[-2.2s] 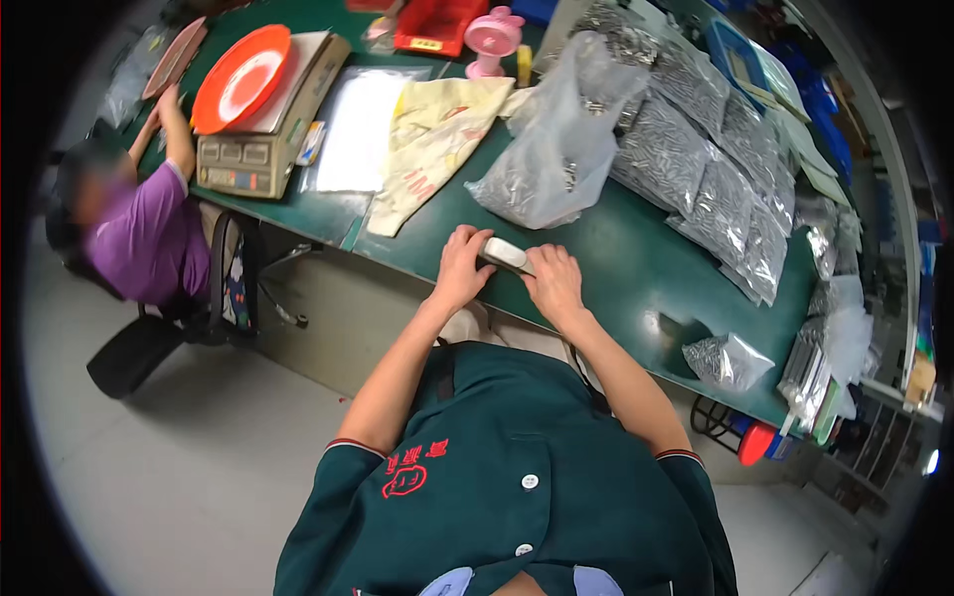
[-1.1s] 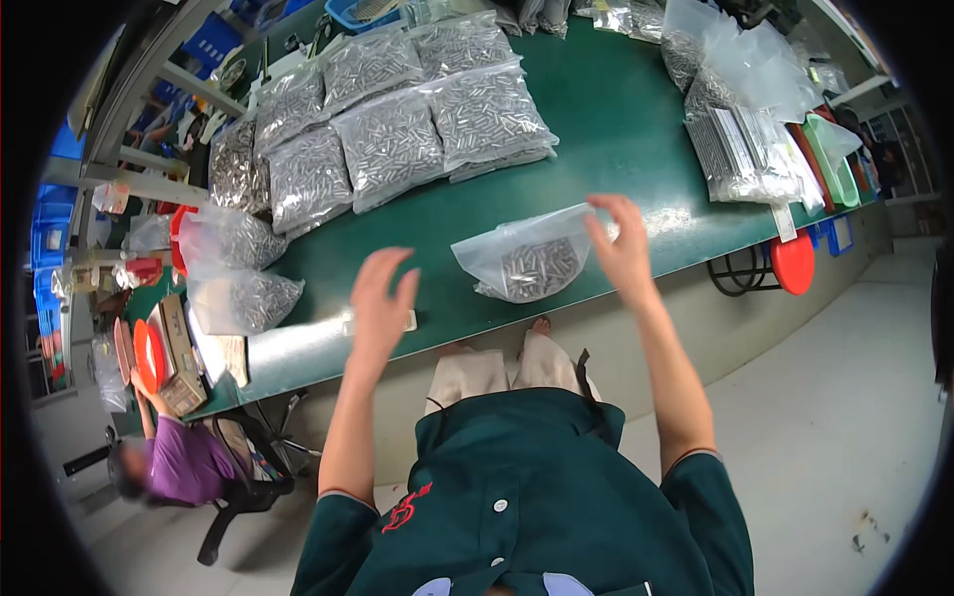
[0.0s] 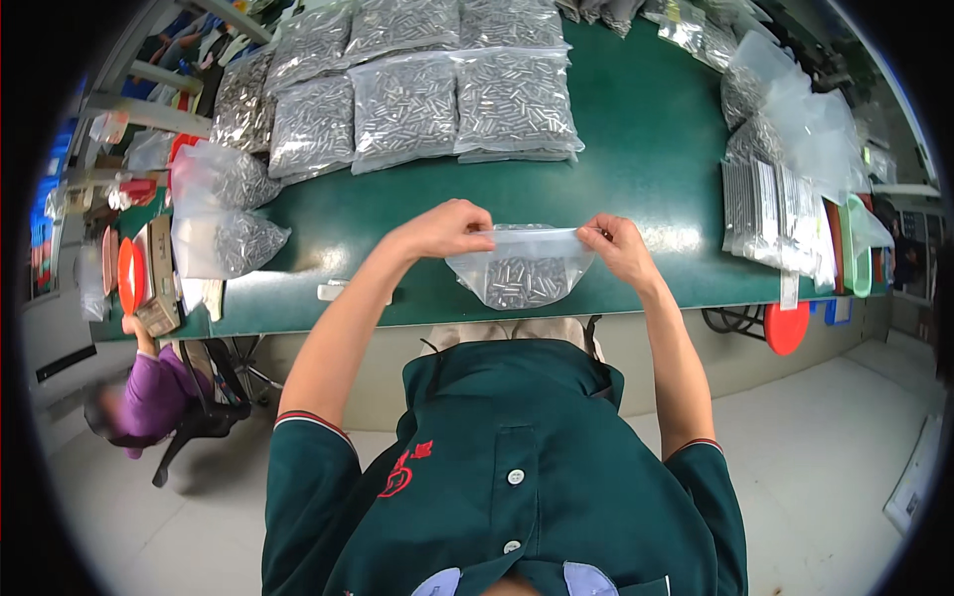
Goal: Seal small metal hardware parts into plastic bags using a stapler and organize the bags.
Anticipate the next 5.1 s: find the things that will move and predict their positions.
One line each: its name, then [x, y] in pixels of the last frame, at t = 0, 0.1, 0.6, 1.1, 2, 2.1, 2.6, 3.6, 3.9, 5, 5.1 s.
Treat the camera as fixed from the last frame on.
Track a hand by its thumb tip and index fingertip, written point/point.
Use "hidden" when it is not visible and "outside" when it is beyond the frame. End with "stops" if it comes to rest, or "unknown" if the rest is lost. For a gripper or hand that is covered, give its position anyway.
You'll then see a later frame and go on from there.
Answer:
white stapler: [337, 291] [337, 291] [337, 291] [337, 291] [337, 291] [337, 291] [337, 291] [317, 304] [305, 294] [621, 189] [611, 180]
clear bag of metal pins: [520, 270] [520, 269] [521, 265] [513, 265] [517, 267] [517, 267] [524, 268] [520, 289] [515, 281] [532, 268] [532, 268]
left hand: [487, 243]/[477, 240] [473, 247]/[470, 247] [459, 246]/[472, 218] [449, 249]/[462, 232] [463, 242]/[458, 253] [465, 243]/[459, 253] [493, 236]/[485, 236] [530, 232]/[526, 234] [533, 237]/[529, 235] stops
right hand: [575, 234]/[580, 239] [575, 231]/[579, 239] [573, 231]/[574, 238] [493, 243]/[503, 239] [487, 243]/[498, 239] [492, 243]/[503, 237] [522, 242]/[534, 238] [380, 306]/[382, 269] [369, 280]/[376, 253] [654, 161]/[627, 159] [617, 172]/[608, 160]

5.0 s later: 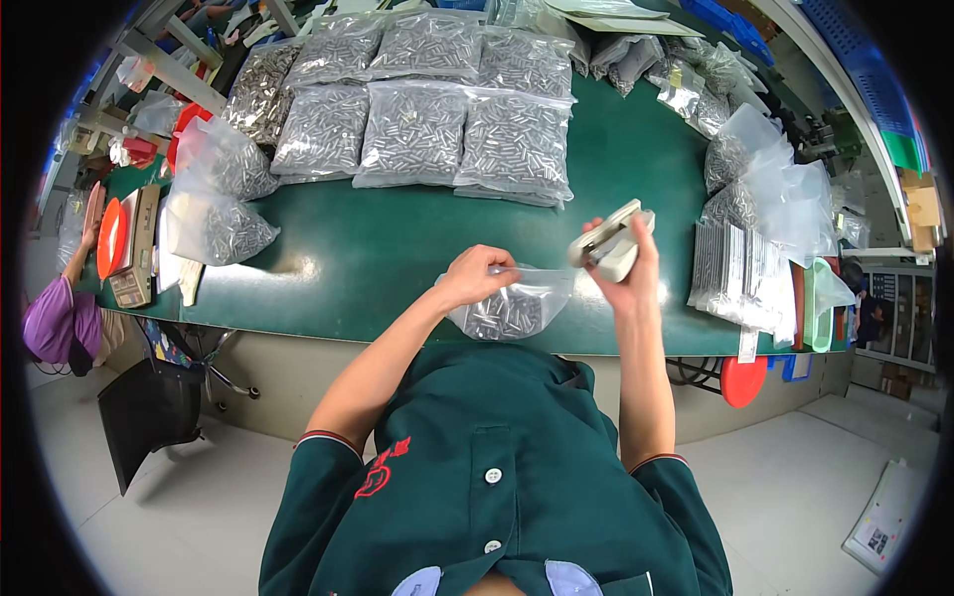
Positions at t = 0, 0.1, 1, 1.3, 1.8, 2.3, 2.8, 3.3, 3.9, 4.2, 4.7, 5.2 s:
white stapler: [608, 241] [605, 234] [553, 253] [550, 249] [551, 247] [553, 242] [513, 239] [504, 240] [508, 237] [512, 234] [478, 238] [473, 236]
clear bag of metal pins: [510, 305] [510, 305] [504, 310] [502, 317] [500, 318] [492, 306] [486, 305] [483, 306] [485, 310] [482, 303] [467, 307] [464, 310]
left hand: [511, 280]/[504, 276] [512, 280]/[506, 276] [517, 282]/[512, 274] [526, 300]/[510, 274] [532, 309]/[514, 279] [489, 278]/[482, 269] [470, 275]/[475, 251] [465, 273]/[467, 244] [481, 293]/[469, 270] [453, 274]/[446, 271] [443, 275]/[438, 275] [441, 278]/[437, 269]
right hand: [637, 219]/[612, 215] [603, 226]/[595, 214] [542, 248]/[549, 237] [544, 233]/[548, 234] [538, 228]/[538, 242] [542, 216]/[538, 231] [497, 215]/[501, 226] [493, 216]/[493, 229] [504, 203]/[496, 227] [502, 202]/[498, 224] [458, 208]/[462, 223] [455, 204]/[458, 224]

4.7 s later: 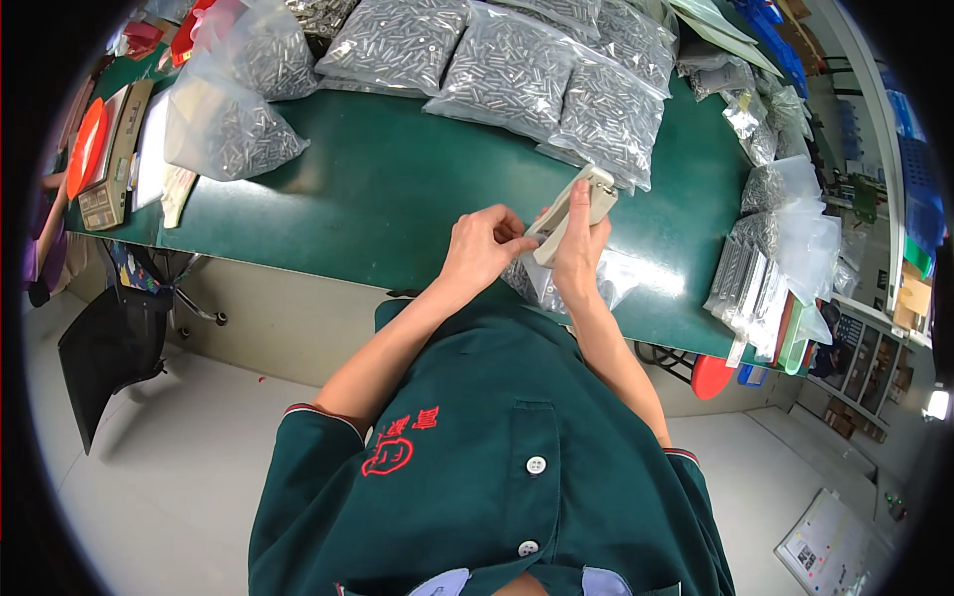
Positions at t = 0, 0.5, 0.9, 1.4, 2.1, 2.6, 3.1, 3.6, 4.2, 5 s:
white stapler: [574, 213] [565, 208] [565, 208] [583, 204] [672, 274] stops
clear bag of metal pins: [543, 280] [539, 283] [540, 287] [562, 280] [561, 274] [553, 292] [545, 207] [540, 236] [646, 152] [618, 31]
left hand: [522, 240]/[514, 238] [519, 243]/[511, 230] [532, 264]/[514, 238] [536, 267]/[525, 223] [524, 240]/[528, 233] [517, 274]/[523, 273] [549, 212]/[489, 211] [523, 239]/[481, 259] [625, 144]/[591, 156] [641, 36]/[638, 5]
right hand: [574, 180]/[560, 192] [572, 174]/[555, 191] [574, 170]/[557, 190] [596, 183]/[585, 185] [633, 268]/[659, 251] [605, 294]/[600, 286] [560, 206]/[566, 199] [571, 219]/[578, 235] [691, 153]/[683, 171] [635, 34]/[645, 40]

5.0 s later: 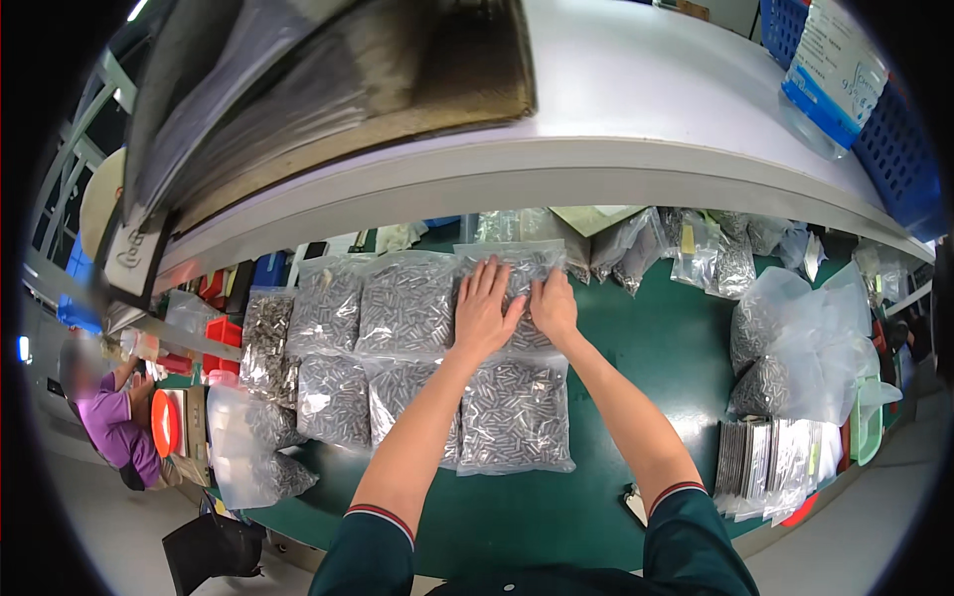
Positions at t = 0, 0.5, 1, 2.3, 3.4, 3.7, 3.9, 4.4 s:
white stapler: [635, 505] [635, 505] [673, 505] [696, 515] stops
clear bag of metal pins: [771, 384] [771, 384] [771, 384] [719, 402] [586, 565] [541, 571] [514, 570] [517, 563]
left hand: [519, 300]/[501, 264] [507, 303]/[494, 273] [527, 533]/[526, 512] [482, 522]/[479, 508] [558, 540]/[558, 539] [473, 575]/[469, 574] [459, 578]/[451, 570] [479, 587]/[485, 557]
right hand: [528, 283]/[548, 273] [599, 463]/[637, 435] [662, 517]/[689, 498] [702, 405]/[710, 409] outside outside outside outside/[560, 568]

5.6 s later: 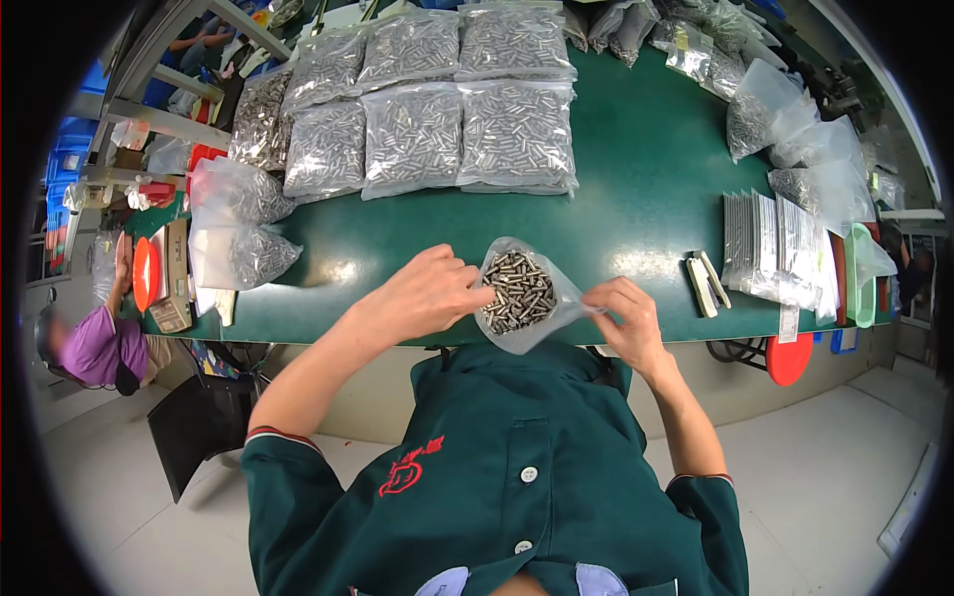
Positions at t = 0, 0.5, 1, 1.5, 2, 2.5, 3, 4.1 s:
clear bag of metal pins: [522, 294] [500, 312] [506, 312] [504, 316] [510, 310] [507, 310] stops
left hand: [452, 300]/[461, 297] [434, 334]/[438, 324] [450, 320]/[452, 304] [415, 320]/[429, 324] [430, 290]/[440, 292] [438, 281]/[446, 287] [439, 277]/[446, 283] [435, 269]/[437, 267]
right hand: [591, 308]/[592, 300] [586, 329]/[583, 328] [585, 327]/[579, 322] [583, 335]/[581, 330] [576, 295]/[569, 298] [561, 278]/[562, 289] [561, 276]/[560, 286] [566, 267]/[567, 277]

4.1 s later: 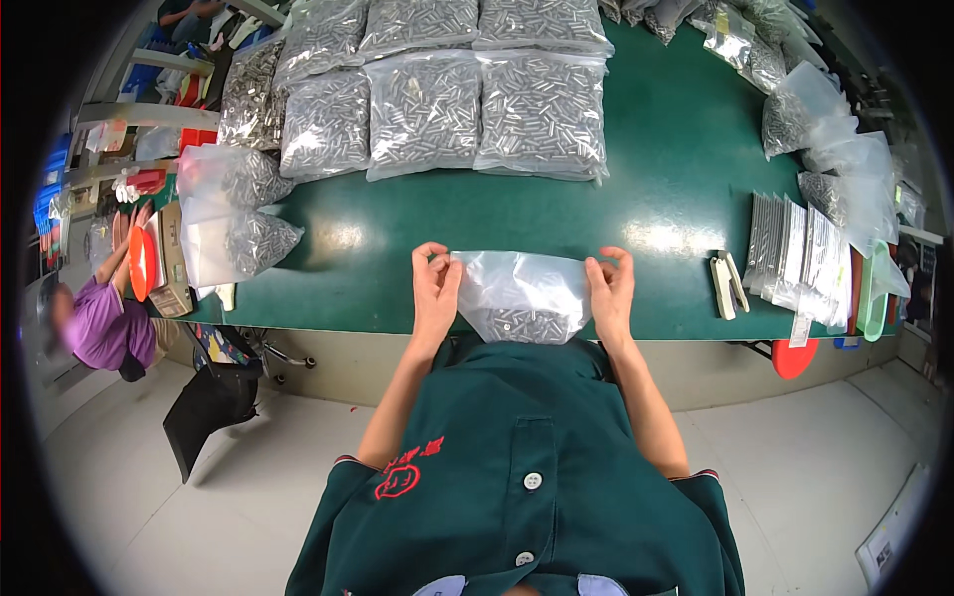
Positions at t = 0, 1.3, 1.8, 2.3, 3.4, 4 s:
left hand: [449, 261]/[450, 258] [446, 276]/[451, 263] [445, 276]/[451, 265] [445, 274]/[445, 279] [511, 262]/[496, 268] [524, 278]/[509, 260]
right hand: [589, 262]/[589, 271] [594, 282]/[591, 271] stops

